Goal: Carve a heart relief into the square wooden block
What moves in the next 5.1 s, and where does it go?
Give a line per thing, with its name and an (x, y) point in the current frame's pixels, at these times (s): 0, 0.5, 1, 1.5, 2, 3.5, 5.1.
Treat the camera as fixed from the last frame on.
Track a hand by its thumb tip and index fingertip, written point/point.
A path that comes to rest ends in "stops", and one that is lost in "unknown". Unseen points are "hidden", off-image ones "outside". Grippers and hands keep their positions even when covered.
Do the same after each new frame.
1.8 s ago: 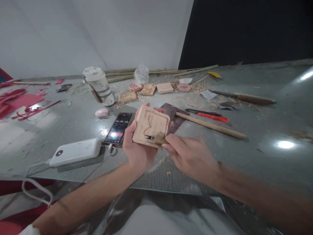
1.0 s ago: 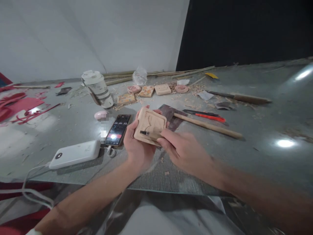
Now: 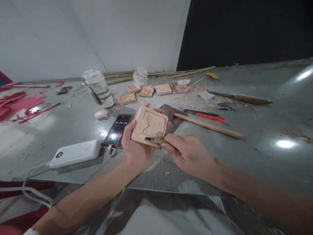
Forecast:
square wooden block with heart relief: (150, 127) (149, 127) (151, 128) (151, 129) (152, 129) (168, 130) hidden
small wooden-handled carving chisel: (160, 140) (159, 140) (160, 140) (158, 139) (159, 139) (184, 111) hidden
left hand: (135, 117)/(148, 103) (135, 118)/(146, 104) (138, 119)/(148, 107) (138, 120)/(147, 108) (141, 121)/(149, 109) (126, 125)/(125, 115) (118, 119)/(120, 116)
right hand: (165, 144)/(168, 151) (162, 144)/(166, 151) (163, 143)/(166, 150) (161, 143)/(163, 148) (162, 143)/(163, 149) (173, 116)/(183, 123) unknown

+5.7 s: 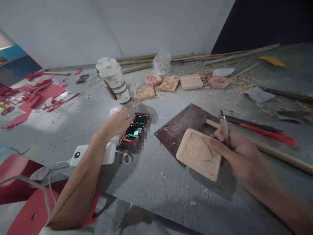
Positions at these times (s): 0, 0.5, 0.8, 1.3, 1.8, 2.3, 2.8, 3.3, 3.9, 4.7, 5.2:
square wooden block with heart relief: (200, 153) (199, 157) (199, 157) (197, 155) (176, 141) (170, 139) (175, 144) (173, 141) (173, 143) (184, 156) (183, 158)
small wooden-handled carving chisel: (224, 129) (226, 134) (226, 135) (234, 124) (248, 130) (219, 153) (207, 158) (221, 153) (228, 152) (208, 144) (205, 144)
left hand: (135, 115)/(135, 106) (137, 117)/(134, 109) (137, 116)/(134, 108) (179, 121)/(182, 121) (163, 113)/(196, 119) (151, 109)/(188, 115) (155, 112)/(195, 120) (156, 112)/(190, 119) (150, 112)/(191, 118) (176, 128)/(197, 117) (185, 130)/(202, 120)
right hand: (206, 136)/(220, 145) (206, 139)/(220, 148) (207, 140)/(220, 148) (208, 136)/(222, 142) (224, 134)/(242, 148) (229, 149)/(236, 163) (227, 164)/(224, 170) (233, 155)/(232, 164) (226, 154)/(242, 165) (225, 147)/(227, 158) (223, 149)/(219, 154)

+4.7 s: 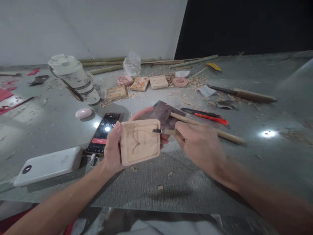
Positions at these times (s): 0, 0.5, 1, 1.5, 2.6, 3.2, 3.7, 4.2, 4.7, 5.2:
small wooden-handled carving chisel: (170, 132) (169, 133) (166, 133) (166, 135) (165, 133) (163, 133) (164, 133) (176, 127) (172, 126) (171, 130)
left hand: (123, 114)/(154, 108) (134, 116)/(159, 111) (136, 120)/(158, 112) (134, 118)/(156, 113) (137, 117)/(157, 114) (127, 121)/(147, 108) (132, 117)/(158, 115) (128, 117)/(159, 116) (125, 115)/(157, 113) (121, 112)/(148, 110)
right hand: (181, 132)/(183, 141) (182, 134)/(180, 139) (179, 137)/(174, 140) (178, 138)/(173, 142) (177, 137)/(173, 139) (175, 138)/(169, 140) (174, 140)/(170, 143) (178, 131)/(185, 139) (171, 130)/(174, 130) (175, 131)/(174, 136)

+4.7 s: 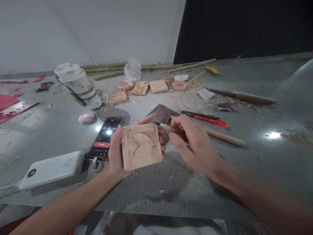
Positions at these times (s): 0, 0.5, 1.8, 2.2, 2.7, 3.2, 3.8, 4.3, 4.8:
small wooden-handled carving chisel: (171, 129) (170, 133) (169, 137) (171, 135) (173, 137) (174, 138) (173, 137) (177, 129) (177, 136)
left hand: (126, 120)/(156, 116) (121, 116)/(148, 114) (131, 126)/(153, 119) (132, 123)/(150, 113) (122, 119)/(152, 114) (128, 124)/(155, 113) (124, 124)/(153, 113) (128, 117)/(157, 119) (137, 124)/(160, 127)
right hand: (171, 133)/(173, 133) (174, 134)/(173, 139) (167, 138)/(169, 145) (167, 137)/(166, 141) (172, 136)/(171, 141) (170, 137)/(166, 139) (170, 136)/(167, 138) (174, 128)/(173, 132) (173, 133)/(174, 138)

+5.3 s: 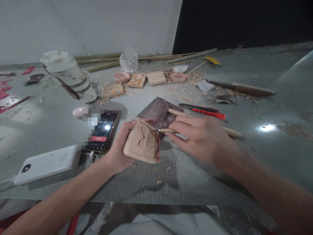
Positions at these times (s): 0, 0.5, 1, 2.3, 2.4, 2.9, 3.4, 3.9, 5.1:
square wooden block with heart relief: (141, 141) (139, 148) (133, 142) (134, 147) (137, 148) (121, 122) (128, 138) (138, 142) (135, 145)
small wooden-handled carving chisel: (171, 131) (173, 136) (171, 131) (169, 131) (169, 131) (170, 125) (169, 122) stops
red and black utility knife: (205, 112) (205, 112) (205, 112) (205, 112) (205, 112) (205, 112) (198, 105) (185, 116) (162, 152)
left hand: (138, 119)/(157, 121) (141, 122)/(163, 129) (127, 114)/(161, 117) (121, 122)/(155, 113) (125, 122)/(158, 114) (107, 105)/(124, 97) (123, 125)/(139, 113) (140, 135)/(140, 123) (153, 157)/(140, 124)
right hand: (168, 131)/(176, 139) (164, 137)/(177, 143) (163, 129)/(176, 140) (168, 128)/(183, 144) (167, 129)/(182, 145) (171, 119)/(172, 125) (195, 103)/(201, 106) (181, 117)/(185, 123) (166, 155)/(166, 153)

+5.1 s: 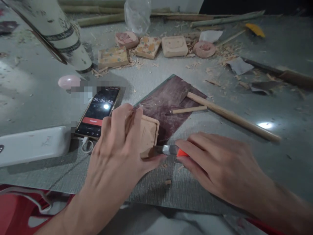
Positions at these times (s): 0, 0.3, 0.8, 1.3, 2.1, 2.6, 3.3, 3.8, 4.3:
square wooden block with heart relief: (142, 135) (141, 135) (141, 136) (140, 136) (141, 139) (141, 140) stops
red and black utility knife: (181, 152) (181, 151) (181, 148) (180, 148) (182, 144) (181, 143) stops
left hand: (163, 152)/(151, 108) (162, 149)/(151, 110) (145, 140)/(146, 118) (144, 145)/(144, 124) (147, 139)/(143, 133) (150, 140)/(145, 135) (147, 136)/(141, 120) stops
right hand: (180, 153)/(178, 148) (181, 152)/(180, 148) (182, 147)/(181, 146) (180, 149)/(179, 147) (182, 144)/(182, 143) (179, 143)/(179, 143) (179, 140)/(182, 146) (179, 139)/(179, 140) (183, 140)/(179, 141)

